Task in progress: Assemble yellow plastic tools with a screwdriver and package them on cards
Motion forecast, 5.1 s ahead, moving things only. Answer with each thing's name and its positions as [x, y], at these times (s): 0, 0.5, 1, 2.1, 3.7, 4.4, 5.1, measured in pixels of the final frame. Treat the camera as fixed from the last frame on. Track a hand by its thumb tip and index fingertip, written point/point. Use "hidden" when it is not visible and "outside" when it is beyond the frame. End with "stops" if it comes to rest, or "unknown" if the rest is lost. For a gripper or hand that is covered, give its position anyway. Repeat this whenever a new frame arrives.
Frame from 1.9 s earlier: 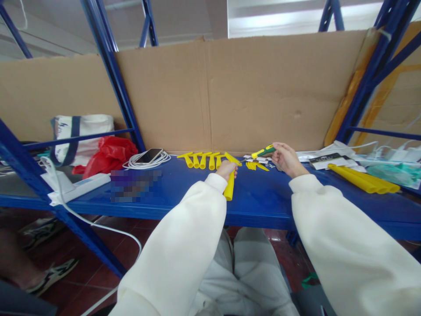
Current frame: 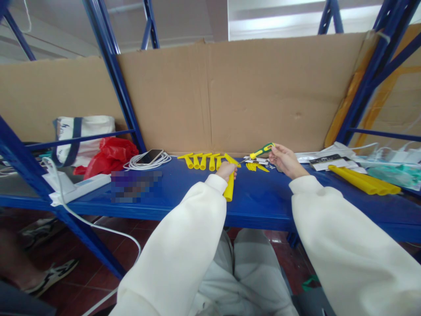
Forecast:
green and yellow screwdriver: [261, 152] [261, 153] [262, 154] [269, 153] [253, 176] stops
left hand: [239, 167]/[237, 165] [239, 167]/[237, 165] [239, 167]/[237, 165] [235, 167]/[237, 166] [242, 172]/[247, 164] stops
right hand: [268, 145]/[269, 147] [269, 145]/[271, 148] [271, 146]/[271, 151] [275, 140]/[279, 148] unknown

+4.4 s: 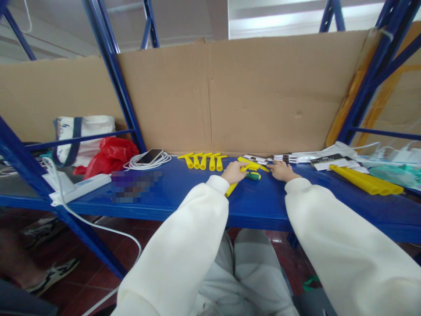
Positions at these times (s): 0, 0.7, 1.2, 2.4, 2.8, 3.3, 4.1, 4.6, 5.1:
left hand: [244, 173]/[249, 164] [244, 174]/[250, 164] [244, 172]/[249, 164] [245, 171]/[250, 162] [246, 176]/[254, 165] [245, 173]/[250, 159] [247, 167]/[245, 153] [249, 168]/[248, 156] [250, 169]/[249, 158]
right hand: [271, 169]/[264, 166] [272, 169]/[268, 172] [262, 160]/[261, 163] [255, 162]/[255, 165] [255, 164]/[254, 166] [266, 159]/[262, 161] [273, 170]/[269, 170] stops

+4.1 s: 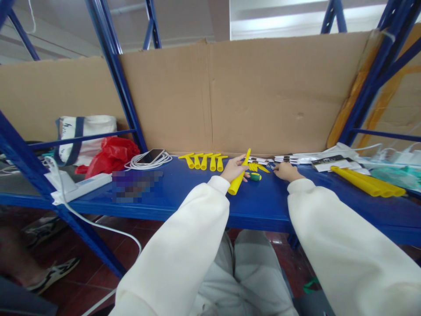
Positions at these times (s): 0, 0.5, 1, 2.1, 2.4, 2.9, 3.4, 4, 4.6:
left hand: [248, 168]/[246, 153] [251, 168]/[249, 156] [251, 170]/[250, 158] stops
right hand: [274, 171]/[270, 171] [273, 169]/[270, 171] [273, 169]/[272, 173] [257, 156]/[257, 158] stops

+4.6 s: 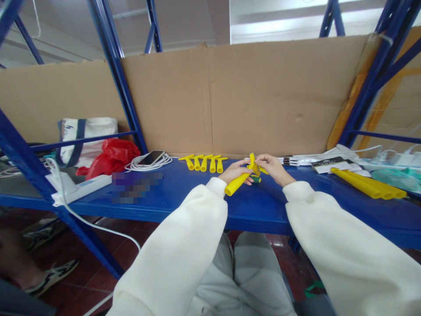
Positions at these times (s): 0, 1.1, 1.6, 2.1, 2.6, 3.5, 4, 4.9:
green and yellow screwdriver: [256, 179] [256, 179] [256, 179] [254, 177] [259, 162] [268, 154] stops
left hand: [253, 171]/[253, 161] [253, 172]/[255, 161] [254, 171]/[253, 160] [247, 167]/[244, 157] [244, 166]/[240, 157] stops
right hand: [254, 160]/[256, 162] [253, 163]/[253, 162] [252, 160]/[253, 163] [249, 182]/[253, 180] [256, 157]/[262, 162] [274, 143]/[279, 150] [275, 142]/[280, 150] [279, 144]/[277, 153]

